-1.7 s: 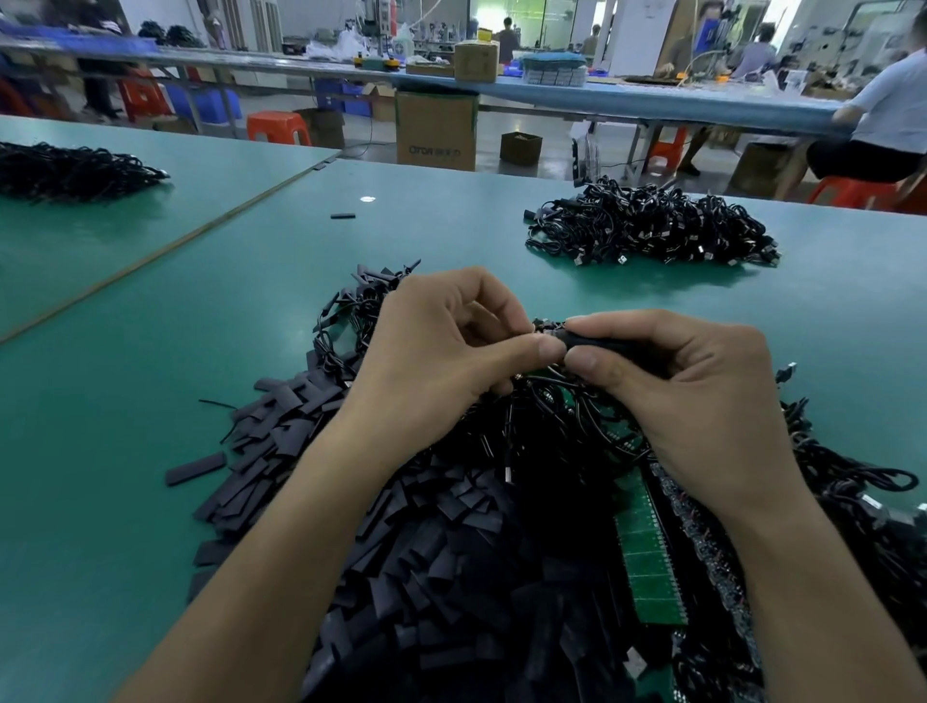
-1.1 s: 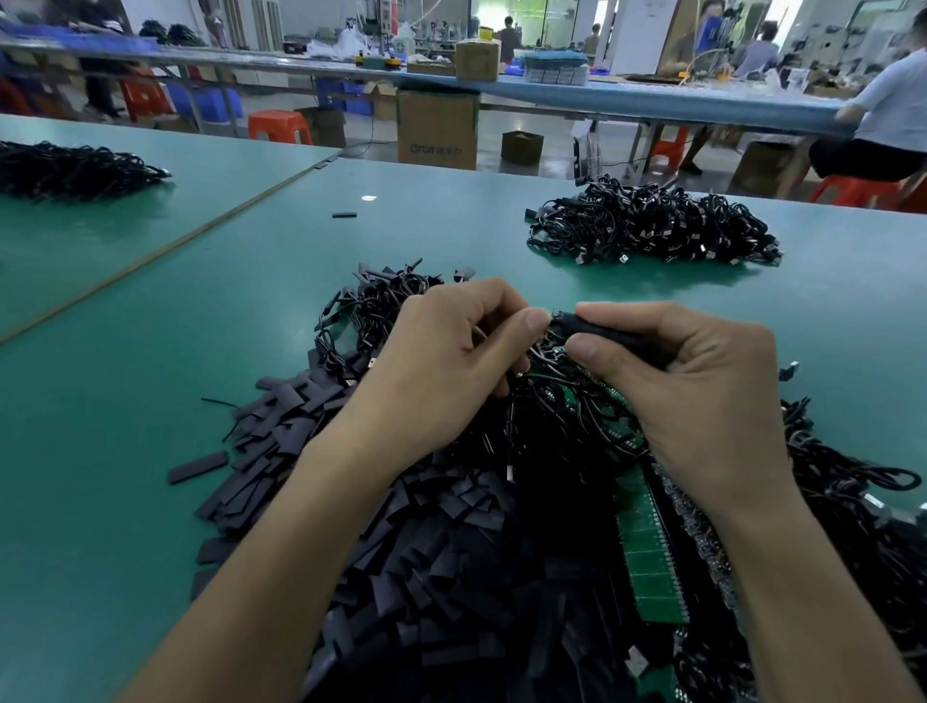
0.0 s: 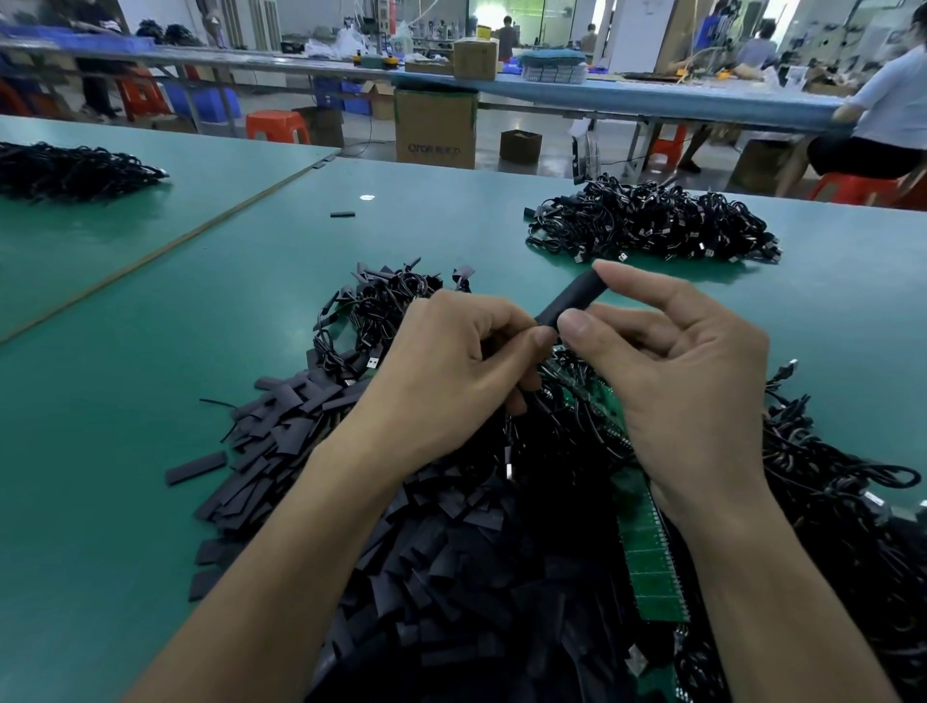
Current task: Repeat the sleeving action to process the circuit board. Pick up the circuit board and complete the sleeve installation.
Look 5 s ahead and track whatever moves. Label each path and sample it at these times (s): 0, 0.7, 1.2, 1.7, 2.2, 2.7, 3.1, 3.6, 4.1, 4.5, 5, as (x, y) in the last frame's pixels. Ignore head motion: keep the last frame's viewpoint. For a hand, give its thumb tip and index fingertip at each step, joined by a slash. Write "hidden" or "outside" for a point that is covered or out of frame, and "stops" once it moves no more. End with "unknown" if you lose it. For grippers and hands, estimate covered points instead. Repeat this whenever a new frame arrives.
black heat-shrink sleeve: (571, 297) (592, 299) (493, 197) hidden hidden hidden hidden hidden hidden hidden hidden
black cable with small circuit board: (542, 325) (540, 330) (465, 240) (402, 277) hidden hidden hidden hidden hidden hidden hidden
black cable with small circuit board: hidden hidden hidden hidden (582, 358) (591, 353) (539, 318) (485, 268) (433, 221) (433, 218) (459, 238)
green strip of joined circuit boards: hidden hidden hidden (594, 370) (619, 374) (625, 369) (614, 374) (639, 361) (638, 402) (638, 402) hidden
left hand: (542, 331)/(544, 362) (563, 367)/(555, 350) (461, 279)/(464, 271) (420, 263)/(414, 264) (582, 349)/(568, 361) (589, 341)/(593, 357) (543, 279)/(556, 325) (296, 112)/(320, 140) (424, 238)/(424, 198) (426, 222)/(433, 212) (434, 244)/(443, 211)
right hand: (561, 312)/(599, 256) (577, 309)/(617, 273) (528, 361)/(568, 285) (564, 369)/(566, 365) (568, 380)/(602, 363) (575, 367)/(588, 376) (561, 376)/(580, 381) (597, 351)/(619, 360) (477, 412)/(446, 401) (454, 457)/(420, 427) (487, 342)/(485, 339)

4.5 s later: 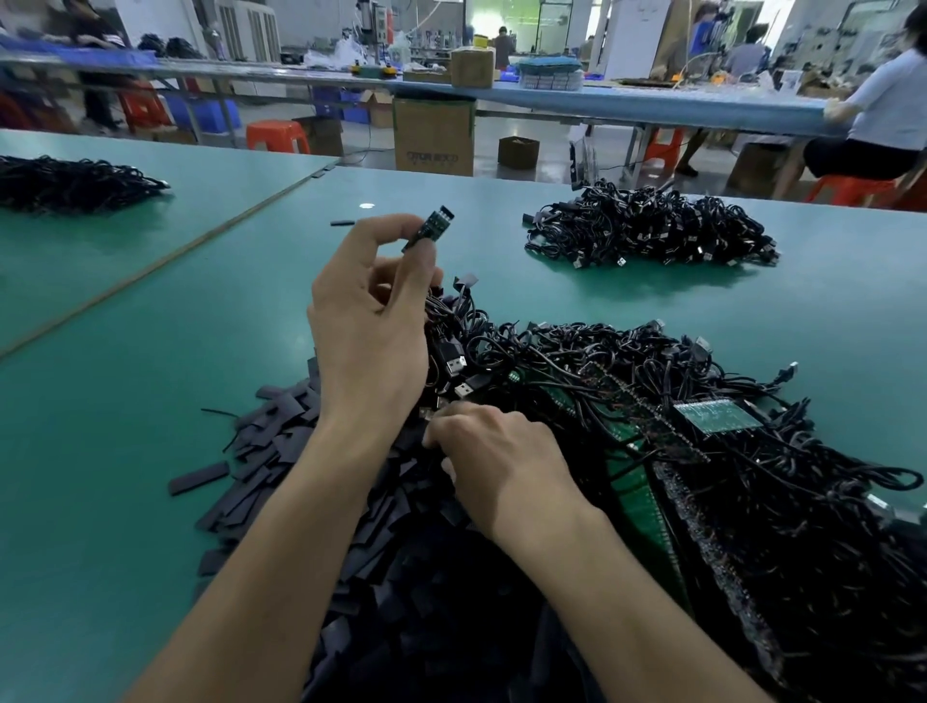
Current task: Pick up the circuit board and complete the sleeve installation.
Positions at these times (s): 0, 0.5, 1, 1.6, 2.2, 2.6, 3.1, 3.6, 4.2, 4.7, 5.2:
black heat-shrink sleeve: hidden (505, 355) (615, 319) (615, 324) (621, 323) (605, 352) (611, 346) (609, 338) (603, 346) (596, 310) (579, 313)
black cable with small circuit board: (432, 228) (458, 247) (554, 302) (553, 318) (563, 316) (552, 344) (556, 337) (555, 330) (556, 340) (561, 332) (550, 338)
left hand: (425, 232)/(432, 222) (433, 253)/(441, 220) (534, 305)/(547, 290) (532, 319)/(541, 314) (543, 322)/(550, 320) (542, 347)/(550, 338) (546, 333)/(525, 340) (535, 333)/(530, 361) (548, 342)/(545, 371) (550, 344)/(559, 371) (547, 347)/(560, 373)
right hand: (456, 464)/(421, 434) (486, 350)/(485, 347) (587, 322)/(597, 284) (581, 318)/(601, 289) (583, 319)/(607, 283) (569, 359)/(572, 323) (572, 343)/(578, 321) (578, 338)/(585, 312) (573, 343)/(577, 319) (601, 302)/(626, 259) (587, 305)/(604, 253)

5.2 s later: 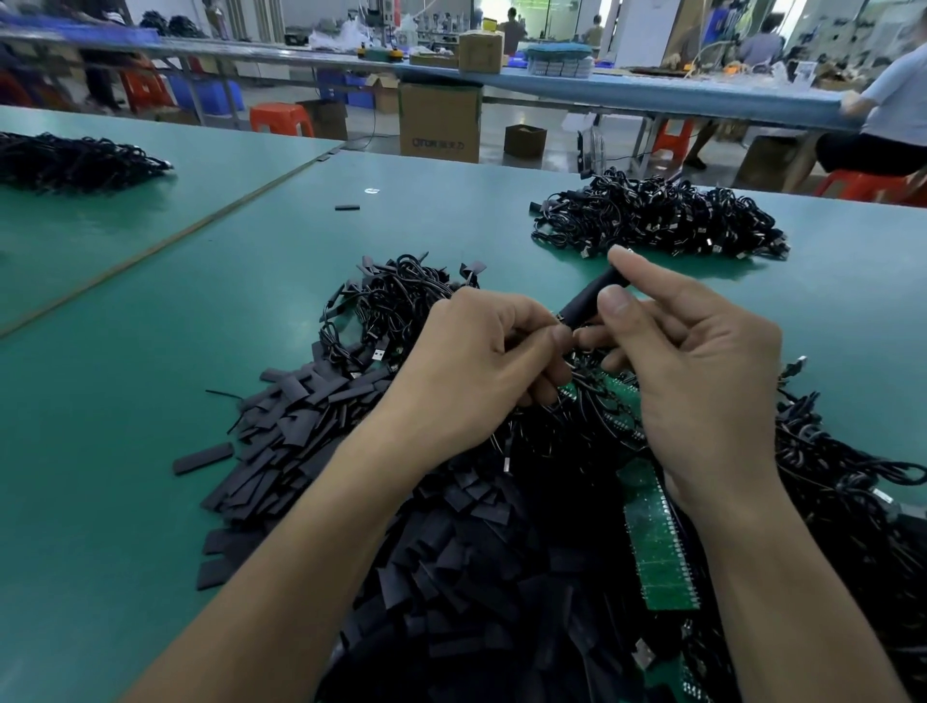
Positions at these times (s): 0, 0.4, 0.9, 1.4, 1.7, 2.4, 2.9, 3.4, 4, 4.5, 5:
black heat-shrink sleeve: (592, 297) (598, 302) (605, 301) (660, 284) (668, 282) (458, 289) (329, 293) stops
black cable with small circuit board: (561, 323) (573, 331) (573, 328) (595, 308) (598, 306) (430, 268) hidden hidden hidden hidden hidden
black cable with small circuit board: hidden hidden hidden hidden hidden hidden (565, 343) (554, 350) (550, 364) (550, 364) (541, 327)
green strip of joined circuit boards: (620, 393) (620, 393) (620, 393) (620, 393) (620, 393) (603, 388) (613, 364) (606, 369) (607, 380) (605, 379) (608, 357)
left hand: (557, 332)/(570, 359) (568, 343)/(577, 372) (569, 339)/(577, 366) (544, 388)/(540, 388) (554, 386)/(544, 386) (457, 229)/(440, 249) (584, 364)/(568, 352) (560, 361)/(549, 364) (563, 369)/(558, 382) (557, 371)/(552, 384) (554, 316)/(551, 338)
right hand: (599, 290)/(620, 236) (607, 286)/(623, 264) (603, 285)/(628, 269) (651, 280)/(659, 266) (668, 273)/(673, 259) (575, 400)/(577, 388) (565, 371)/(579, 360) (552, 380)/(569, 369) (553, 401)/(559, 388) (553, 403)/(560, 392) (567, 366)/(587, 359)

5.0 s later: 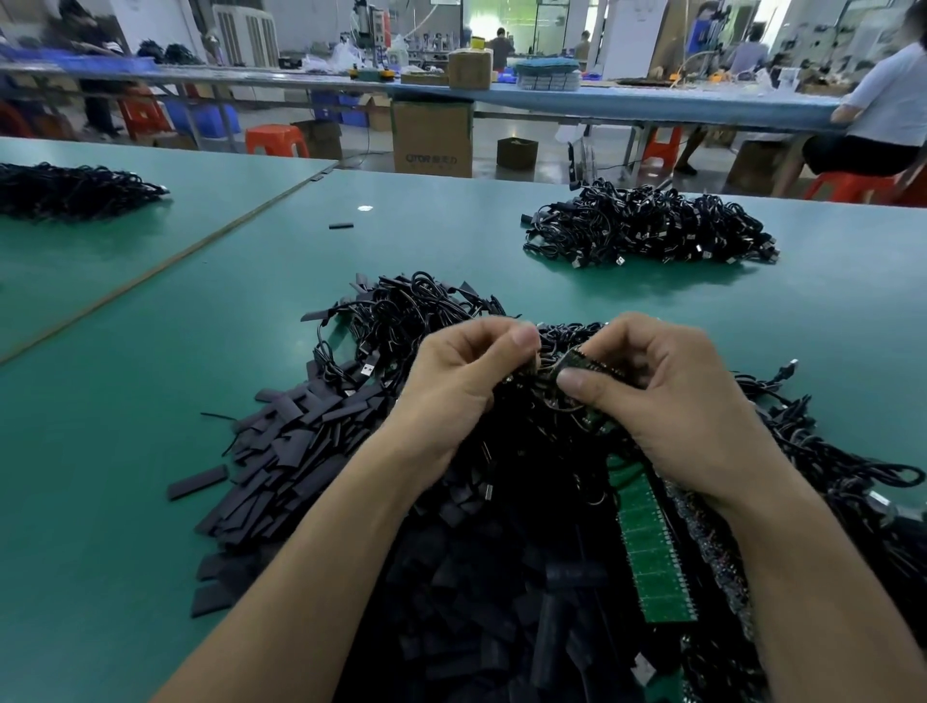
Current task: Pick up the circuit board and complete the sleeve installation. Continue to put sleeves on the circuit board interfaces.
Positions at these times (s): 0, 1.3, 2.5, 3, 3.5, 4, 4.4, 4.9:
black heat-shrink sleeve: hidden hidden (620, 310) (619, 315) (617, 339) (608, 349) (610, 339) (609, 339)
black cable with small circuit board: (527, 342) (394, 222) (545, 297) (559, 305) (559, 332) (548, 341) (558, 325) (555, 333)
green strip of joined circuit boards: (594, 370) (611, 407) stops
left hand: (540, 330)/(538, 352) (383, 236)/(392, 225) (525, 308)/(531, 279) (544, 318)/(549, 295) (538, 336)/(557, 318) (560, 350)/(528, 344) (542, 322)/(526, 346) (538, 337)/(525, 365)
right hand: (555, 379)/(575, 372) (421, 449)/(414, 446) (582, 315)/(593, 272) (581, 317)/(599, 270) (582, 347)/(584, 296) (565, 359)/(570, 321) (576, 341)/(581, 310) (575, 344)/(579, 307)

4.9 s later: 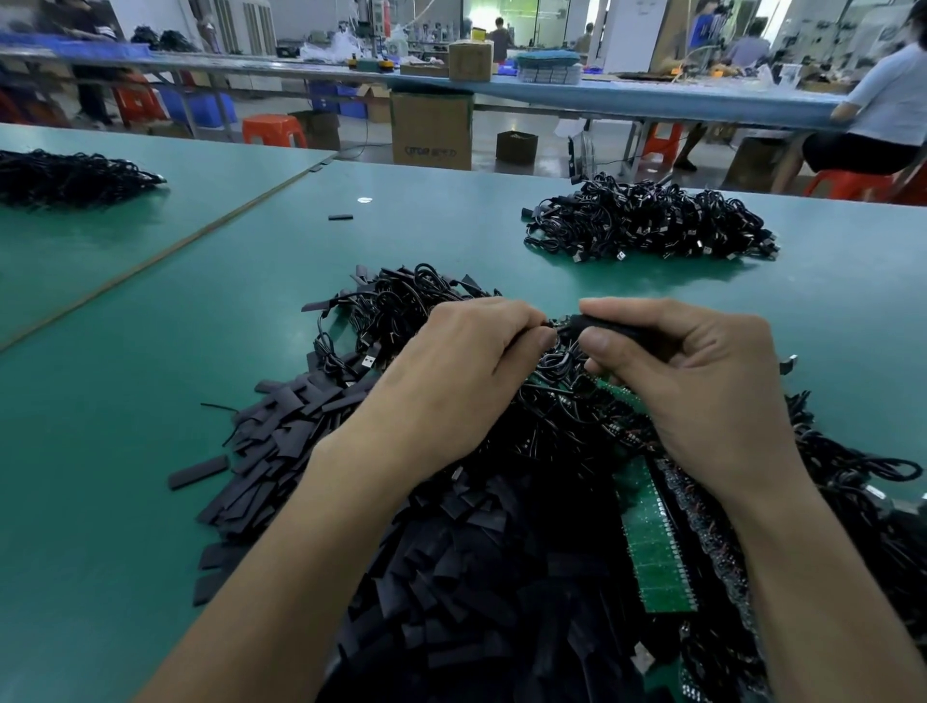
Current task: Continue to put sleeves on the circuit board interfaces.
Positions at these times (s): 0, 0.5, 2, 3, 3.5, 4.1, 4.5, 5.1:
black heat-shrink sleeve: (614, 330) (609, 338) (613, 294) (608, 298) (596, 294) (633, 294) (667, 288) (430, 258)
black cable with small circuit board: (559, 325) (557, 330) (572, 317) (568, 319) (562, 323) (589, 340) (593, 325) (427, 284)
green strip of joined circuit boards: (619, 399) (619, 399) (619, 399) (619, 399) (619, 399) (619, 399) (619, 399) (596, 380)
left hand: (543, 329)/(528, 357) (554, 333)/(529, 365) (566, 327)/(568, 337) (564, 314)/(569, 337) (559, 322)/(577, 355) (592, 357)/(583, 349) (566, 397)/(553, 384) (444, 254)/(417, 246)
right hand: (580, 335)/(586, 299) (570, 337)/(575, 307) (618, 290)/(646, 270) (615, 295)/(640, 277) (603, 293)/(623, 258) (594, 301)/(636, 244) (634, 283)/(680, 258) (573, 396)/(565, 377)

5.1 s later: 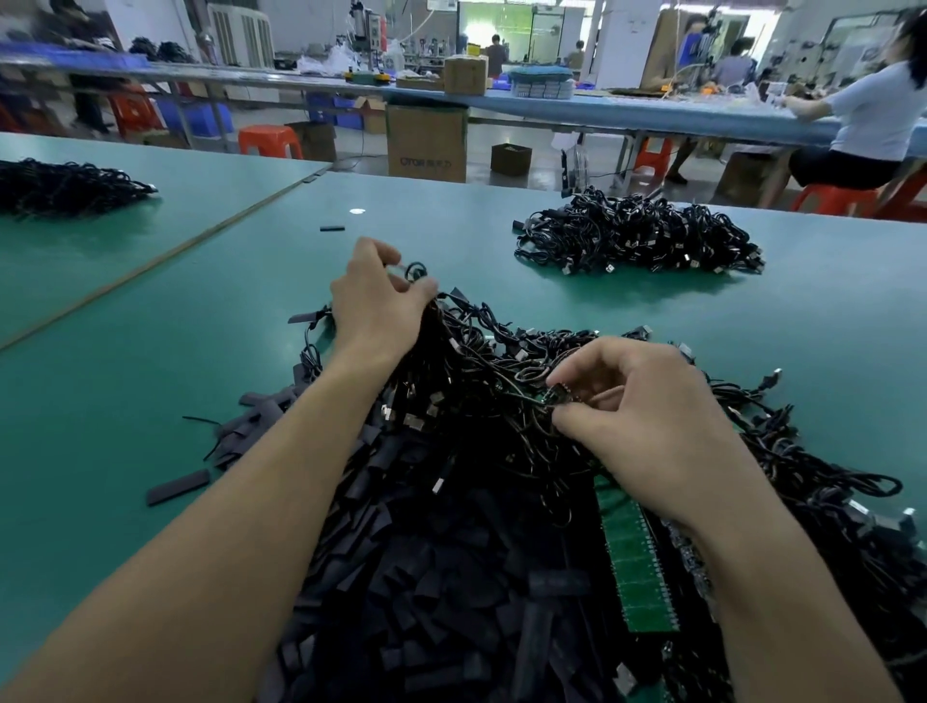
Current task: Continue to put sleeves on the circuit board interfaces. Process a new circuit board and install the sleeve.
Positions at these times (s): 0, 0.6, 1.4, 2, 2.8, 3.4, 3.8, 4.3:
black heat-shrink sleeve: (416, 271) (397, 270) (397, 270) (397, 270) (397, 270) hidden hidden hidden
black cable with small circuit board: hidden (557, 366) (534, 371) (537, 391) (519, 336) (367, 223) (402, 264) (390, 254)
green strip of joined circuit boards: (572, 399) (600, 378) (585, 387) (593, 400) (603, 381) (602, 394) (604, 408) (607, 423)
left hand: (430, 267)/(404, 259) (568, 370)/(567, 367) (544, 374)/(530, 382) (540, 398)/(532, 406) (528, 337)/(526, 352) (367, 222)/(377, 223) (390, 265)/(384, 231) (374, 244)/(392, 248)
right hand: (556, 412)/(547, 393) (535, 380)/(553, 368) (533, 400)/(546, 380) (546, 419)/(549, 414) (555, 385)/(563, 379) (579, 398)/(575, 376) (473, 404)/(451, 406) (437, 465)/(425, 453)

